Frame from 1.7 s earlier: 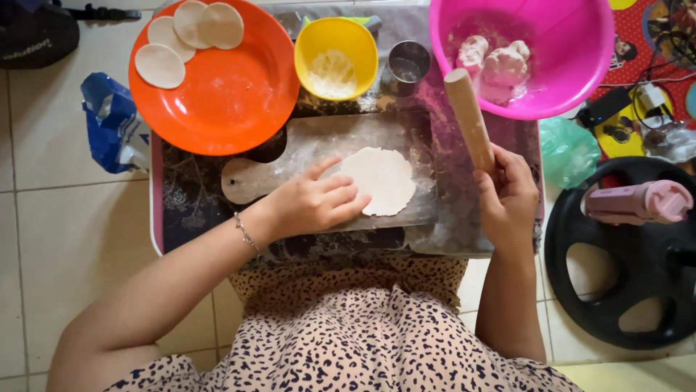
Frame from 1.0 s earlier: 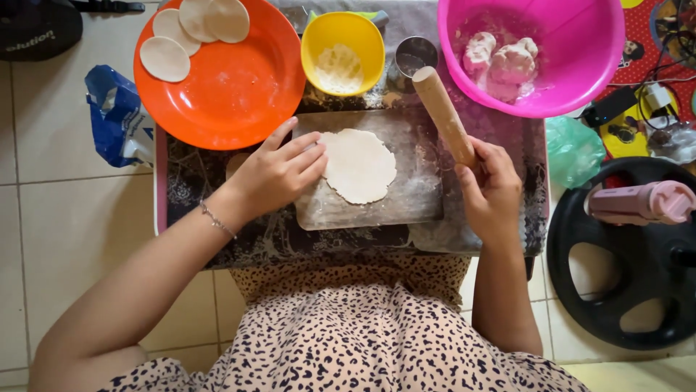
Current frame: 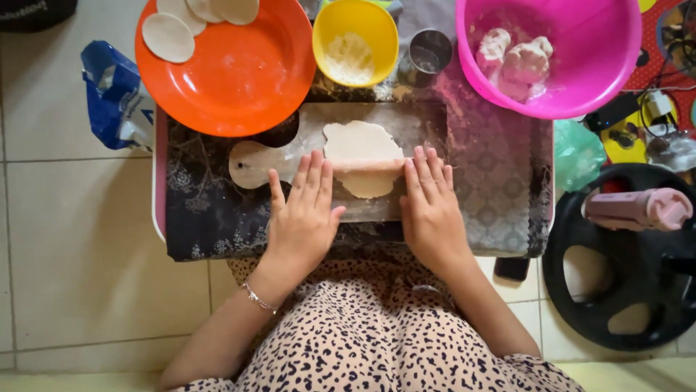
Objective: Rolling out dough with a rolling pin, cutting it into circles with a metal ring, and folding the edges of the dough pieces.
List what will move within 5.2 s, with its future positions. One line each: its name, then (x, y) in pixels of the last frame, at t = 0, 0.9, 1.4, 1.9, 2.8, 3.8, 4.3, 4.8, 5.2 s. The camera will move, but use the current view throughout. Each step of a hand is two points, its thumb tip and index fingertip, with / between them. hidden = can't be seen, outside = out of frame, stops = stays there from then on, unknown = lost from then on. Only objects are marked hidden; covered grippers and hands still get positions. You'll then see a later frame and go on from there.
wooden rolling pin: (368, 166) (366, 164) (366, 165) (366, 149) (369, 154) (479, 139) stops
flattened dough sheet: (363, 156) (363, 156) (363, 156) (363, 156) (363, 156) (387, 160) (383, 162) stops
left hand: (347, 205)/(330, 161) (350, 203)/(329, 156) (349, 209)/(330, 161) (358, 182)/(329, 123) (366, 207)/(329, 140) (380, 126)/(384, 122) (377, 137)/(376, 120) (377, 156)/(369, 128) (376, 162)/(366, 123)
right hand: (403, 193)/(405, 159) (397, 200)/(409, 154) (393, 209)/(408, 158) (391, 171)/(406, 122) (395, 188)/(410, 138) (497, 179)/(505, 161) stops

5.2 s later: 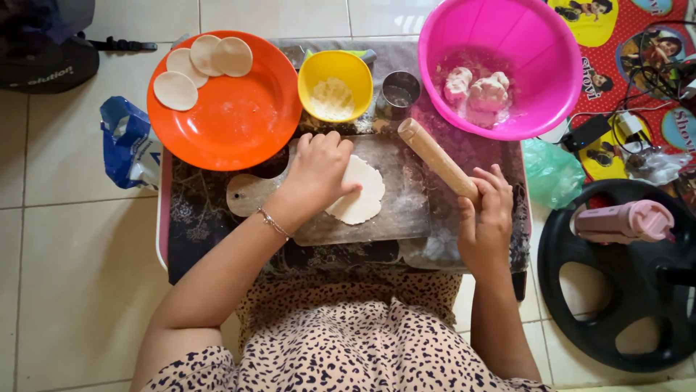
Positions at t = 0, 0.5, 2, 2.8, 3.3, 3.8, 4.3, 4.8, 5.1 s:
wooden rolling pin: (442, 163) (438, 165) (325, 199) (322, 179) (324, 180) (327, 197) (325, 175) (328, 200) (329, 187)
flattened dough sheet: (360, 191) (361, 196) (311, 204) stops
left hand: (355, 189)/(343, 154) (358, 192)/(341, 159) (323, 232)/(307, 196) (330, 215)/(297, 167) (337, 222)/(298, 170) (345, 272)/(303, 207) (344, 230)/(298, 158) (351, 271)/(297, 201) (342, 243)/(296, 183)
right hand: (460, 197)/(468, 181) (458, 196)/(465, 182) (363, 198)/(357, 172) (359, 193)/(360, 153) (360, 196)/(362, 154) (367, 240)/(369, 194) (359, 193)/(366, 146) (373, 232)/(376, 186) (365, 197)/(370, 154)

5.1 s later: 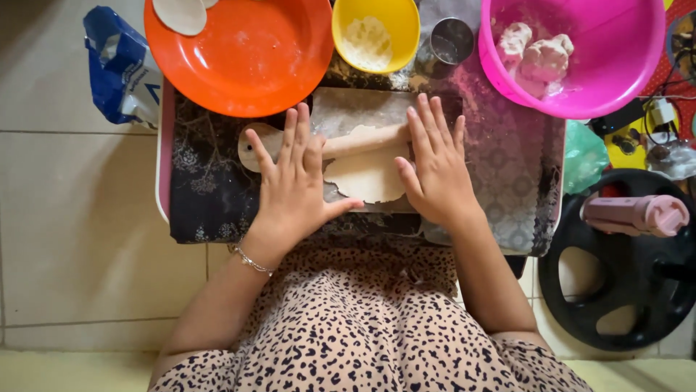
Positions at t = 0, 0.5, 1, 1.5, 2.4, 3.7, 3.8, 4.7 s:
wooden rolling pin: (364, 142) (365, 151) (372, 180) (427, 187) (492, 160) stops
metal ring cutter: (450, 44) (450, 44) (450, 44) (450, 44) (384, 132) (372, 160) stops
left hand: (364, 203)/(321, 130) (370, 215)/(328, 129) (364, 274)/(339, 198) (360, 132)/(358, 122) (358, 140)/(349, 148) (350, 178)/(355, 137) (350, 178)/(355, 137) (380, 211)/(365, 120)
right hand: (399, 157)/(412, 107) (392, 171)/(403, 122) (409, 221)/(416, 181) (464, 210)/(461, 195) (459, 193)/(474, 163) (389, 190)/(394, 135) (387, 190)/(393, 134) (433, 176)/(432, 126)

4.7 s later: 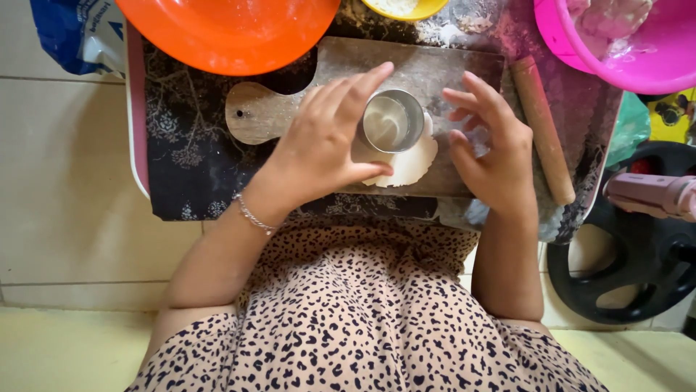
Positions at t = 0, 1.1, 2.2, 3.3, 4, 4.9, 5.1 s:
metal ring cutter: (391, 122) (373, 154) (381, 150) (381, 150) (376, 136) (478, 107) (483, 107)
left hand: (391, 176)/(385, 65) (375, 185)/(366, 117) (364, 169)/(371, 120) (342, 160)/(316, 94) (288, 133)/(290, 96) (341, 139)/(329, 119) (335, 135)/(327, 128)
right hand: (457, 139)/(467, 77) (392, 183)/(398, 132) (391, 178)/(395, 133) (349, 187)/(399, 93) (346, 137)/(342, 124) (454, 90)/(485, 60) (460, 91)/(489, 63)

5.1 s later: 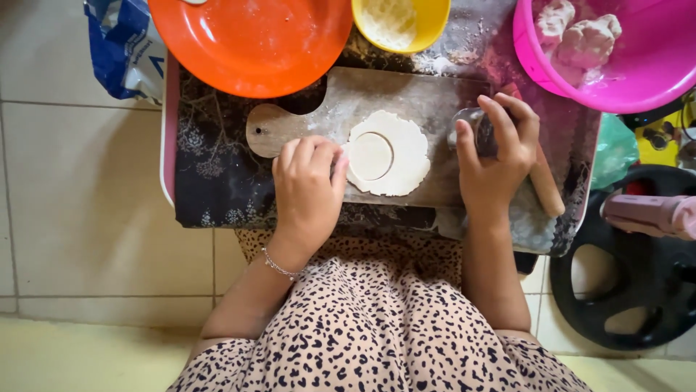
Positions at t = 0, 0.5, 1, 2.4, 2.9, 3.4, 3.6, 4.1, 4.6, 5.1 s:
metal ring cutter: (474, 132) (490, 132) (498, 132) (495, 133) (493, 132) (493, 132) (492, 133) (489, 132) (488, 138) (479, 145)
round dough disc: (370, 156) (370, 156) (370, 156) (362, 144) (359, 141) (365, 149) (366, 148) (369, 149) (368, 156) (200, 8)
left hand: (347, 158)/(340, 153) (347, 162)/(340, 140) (338, 156)/(337, 127) (430, 199)/(407, 121) (428, 205)/(407, 120) (377, 160)/(350, 117) (376, 171)/(355, 126) (373, 172)/(360, 130) (361, 151)/(359, 142) (181, 2)/outside
right hand: (456, 119)/(481, 96) (458, 120)/(480, 98) (459, 119)/(483, 98) (457, 122)/(484, 98) (456, 121)/(484, 98) (459, 120)/(483, 100) (457, 119)/(482, 99) (457, 119)/(481, 99) (455, 122)/(479, 101) (459, 130)/(484, 109)

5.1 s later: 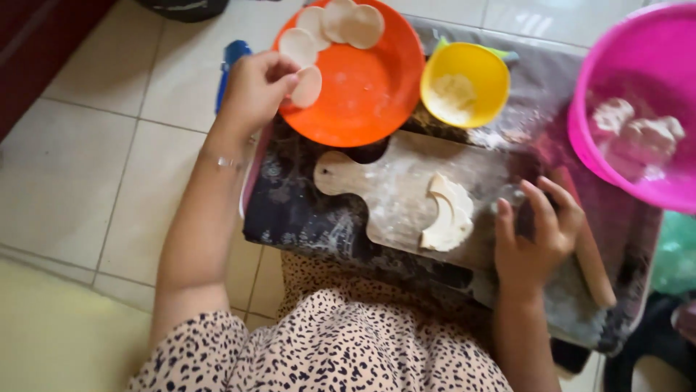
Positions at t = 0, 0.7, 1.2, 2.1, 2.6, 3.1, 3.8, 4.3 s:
metal ring cutter: (518, 215) (510, 211) (528, 203) (539, 129) stops
flattened dough sheet: (451, 213) (451, 213) (451, 213) (456, 217) (464, 186) (473, 175) (473, 182) (471, 165)
round dough disc: (306, 86) (286, 66) (297, 72) stops
left hand: (292, 81)/(297, 76) (273, 58)/(269, 41) (269, 54)/(264, 43) (443, 198)/(450, 178) (481, 150)/(485, 132) (474, 152)/(476, 157) (473, 179)/(477, 158) (459, 156)/(466, 148)
right hand: (502, 200)/(526, 185) (502, 205)/(523, 188) (495, 212)/(518, 176) (502, 204)/(527, 181) (486, 184)/(480, 173) (499, 174)/(485, 159) (487, 163)/(488, 147) (464, 167)/(505, 131)

